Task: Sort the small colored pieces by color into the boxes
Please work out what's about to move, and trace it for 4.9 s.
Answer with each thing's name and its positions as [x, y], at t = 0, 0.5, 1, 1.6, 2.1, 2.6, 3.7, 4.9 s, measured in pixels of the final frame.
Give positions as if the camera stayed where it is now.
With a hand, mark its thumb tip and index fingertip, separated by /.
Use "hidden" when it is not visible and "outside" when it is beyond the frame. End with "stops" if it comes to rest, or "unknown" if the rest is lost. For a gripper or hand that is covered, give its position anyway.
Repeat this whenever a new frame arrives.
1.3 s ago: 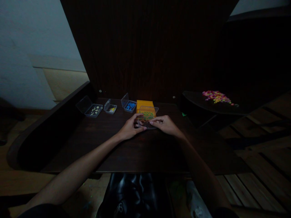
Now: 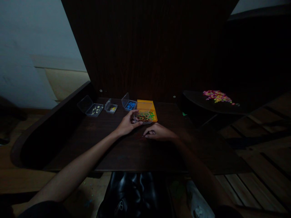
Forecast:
right hand: [146, 137]/[143, 136] [146, 137]/[143, 136] [147, 139]/[143, 137] [146, 137]/[145, 137] [146, 137]/[145, 137] [142, 120]/[141, 120] [141, 119]/[139, 120] [144, 125]/[140, 125]

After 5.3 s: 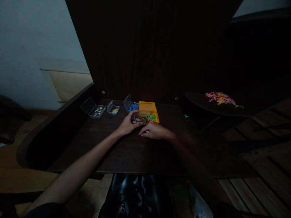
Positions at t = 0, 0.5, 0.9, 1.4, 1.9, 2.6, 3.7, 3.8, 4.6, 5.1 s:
clear plastic box of brown beads: [142, 117] [142, 118] [139, 115] [139, 115] [139, 115] [140, 116] [141, 117] [144, 119] [148, 123] [145, 120]
left hand: [143, 124]/[140, 112] [143, 124]/[140, 112] [141, 121]/[137, 111] [140, 120]/[136, 110] [141, 121]/[136, 110] [141, 121]/[137, 110] [143, 123]/[139, 112] [144, 125]/[141, 113] [148, 130]/[146, 117] [144, 126]/[142, 114]
right hand: [143, 136]/[139, 136] [143, 137]/[142, 136] [144, 131]/[141, 132] [143, 134]/[140, 132] [140, 135]/[139, 133] [139, 136]/[137, 131] [143, 130]/[141, 128] [144, 127]/[142, 125] [145, 125]/[143, 123] [147, 134]/[145, 133]

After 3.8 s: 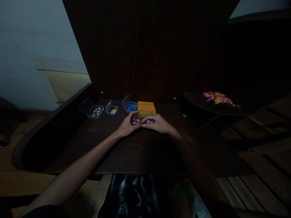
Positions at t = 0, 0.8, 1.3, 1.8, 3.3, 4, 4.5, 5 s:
left hand: [143, 125]/[140, 113] [147, 130]/[145, 117] [143, 126]/[141, 114] stops
right hand: [142, 127]/[141, 125] [144, 125]/[142, 123] [146, 134]/[144, 133] [143, 138]/[141, 137] [145, 137]/[144, 135] [146, 137]/[145, 136] stops

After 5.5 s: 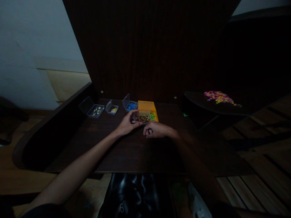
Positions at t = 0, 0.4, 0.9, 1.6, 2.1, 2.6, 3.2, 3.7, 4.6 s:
clear plastic box of brown beads: [142, 117] [142, 117] [142, 118] [142, 118] [142, 117] [143, 119] [147, 124] [147, 123] [144, 120]
left hand: [143, 124]/[140, 112] [143, 123]/[140, 112] [142, 123]/[139, 112] [142, 123]/[139, 112] [142, 123]/[139, 112] [143, 125]/[140, 113] [148, 132]/[146, 118] [148, 131]/[146, 117] [144, 127]/[142, 114]
right hand: [149, 137]/[144, 136] [146, 138]/[144, 137] [148, 136]/[146, 137] [148, 136]/[144, 135] [148, 135]/[147, 136] [149, 128]/[148, 128] [145, 128]/[142, 128] [145, 127]/[142, 126] [145, 132]/[145, 131]

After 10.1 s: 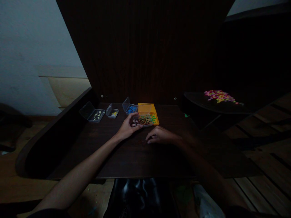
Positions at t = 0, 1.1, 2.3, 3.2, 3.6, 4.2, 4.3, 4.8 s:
left hand: [143, 126]/[139, 114] [144, 128]/[140, 116] [147, 133]/[144, 119] [145, 131]/[142, 117] stops
right hand: [148, 143]/[145, 142] [152, 125]/[152, 125] [145, 125]/[145, 125] [145, 125]/[146, 126] [145, 125]/[147, 126] [153, 134]/[153, 134] [154, 137]/[153, 136] [153, 137]/[153, 136]

